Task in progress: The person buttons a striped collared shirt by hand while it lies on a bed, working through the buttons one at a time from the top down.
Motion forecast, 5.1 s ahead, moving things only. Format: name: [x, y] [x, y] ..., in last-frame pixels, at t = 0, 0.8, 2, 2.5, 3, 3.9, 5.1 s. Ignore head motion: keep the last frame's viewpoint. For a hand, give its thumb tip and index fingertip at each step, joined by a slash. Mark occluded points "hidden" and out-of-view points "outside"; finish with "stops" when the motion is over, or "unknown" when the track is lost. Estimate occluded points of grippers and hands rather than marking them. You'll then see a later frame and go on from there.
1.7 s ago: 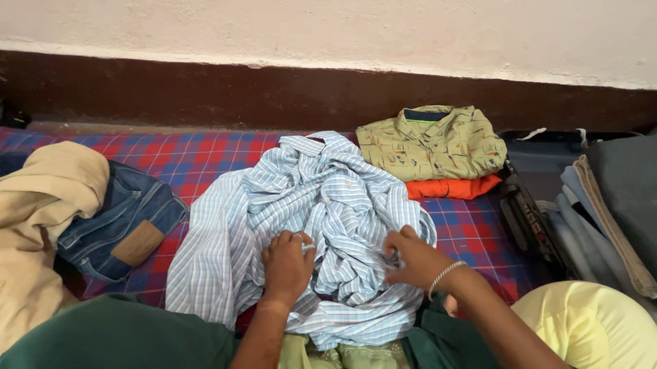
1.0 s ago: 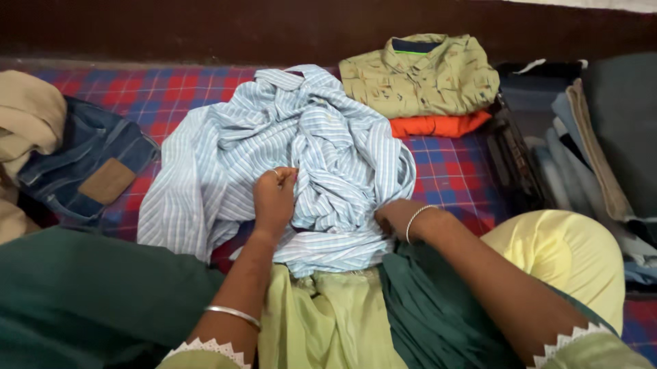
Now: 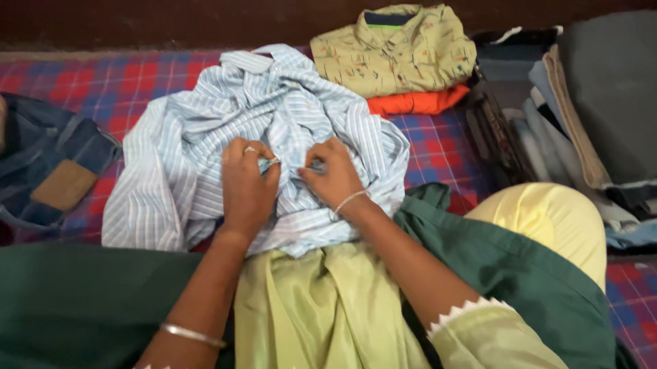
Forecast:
blue and white striped shirt: [265, 152] [275, 166] [265, 159] [270, 158] [274, 160] [277, 155] [278, 155]
left hand: [276, 169]/[267, 161] [308, 194]/[304, 183] [275, 163]/[278, 158] [302, 172]/[314, 165] [321, 181]/[315, 158] [318, 176]/[312, 167] [312, 175]/[313, 171]
right hand: [297, 179]/[307, 167] [312, 187]/[314, 172] [326, 190]/[327, 182] [327, 175]/[338, 167] [331, 177]/[330, 166] [331, 170]/[340, 172] [332, 176]/[324, 177]

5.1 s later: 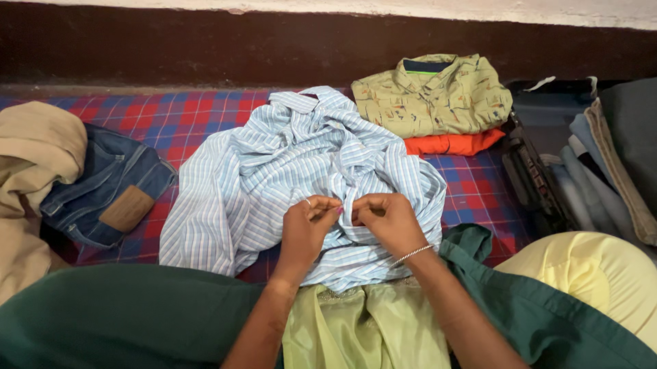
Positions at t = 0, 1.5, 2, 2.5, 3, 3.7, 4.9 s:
blue and white striped shirt: [306, 189] [310, 187] [300, 195] [298, 199] [299, 202] [301, 219] [306, 217]
left hand: [340, 210]/[341, 206] [343, 209]/[340, 206] [337, 180]/[343, 176] [310, 193]/[311, 194] [301, 187]/[308, 191] [321, 258]/[318, 256] [215, 113]/[218, 101]
right hand: [360, 212]/[352, 212] [348, 212]/[353, 212] [362, 186]/[359, 188] [379, 196]/[378, 193] [385, 202]/[367, 211] [355, 276]/[353, 277] [420, 144]/[426, 136]

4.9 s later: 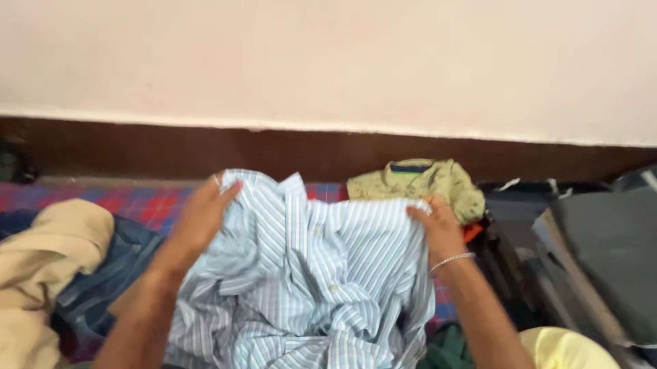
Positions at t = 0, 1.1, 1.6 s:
blue and white striped shirt: [308, 279] [426, 157] [393, 270]
left hand: [235, 186]/[238, 175] outside [397, 64]/[404, 78]
right hand: [410, 213]/[415, 206] outside [441, 131]/[443, 114]

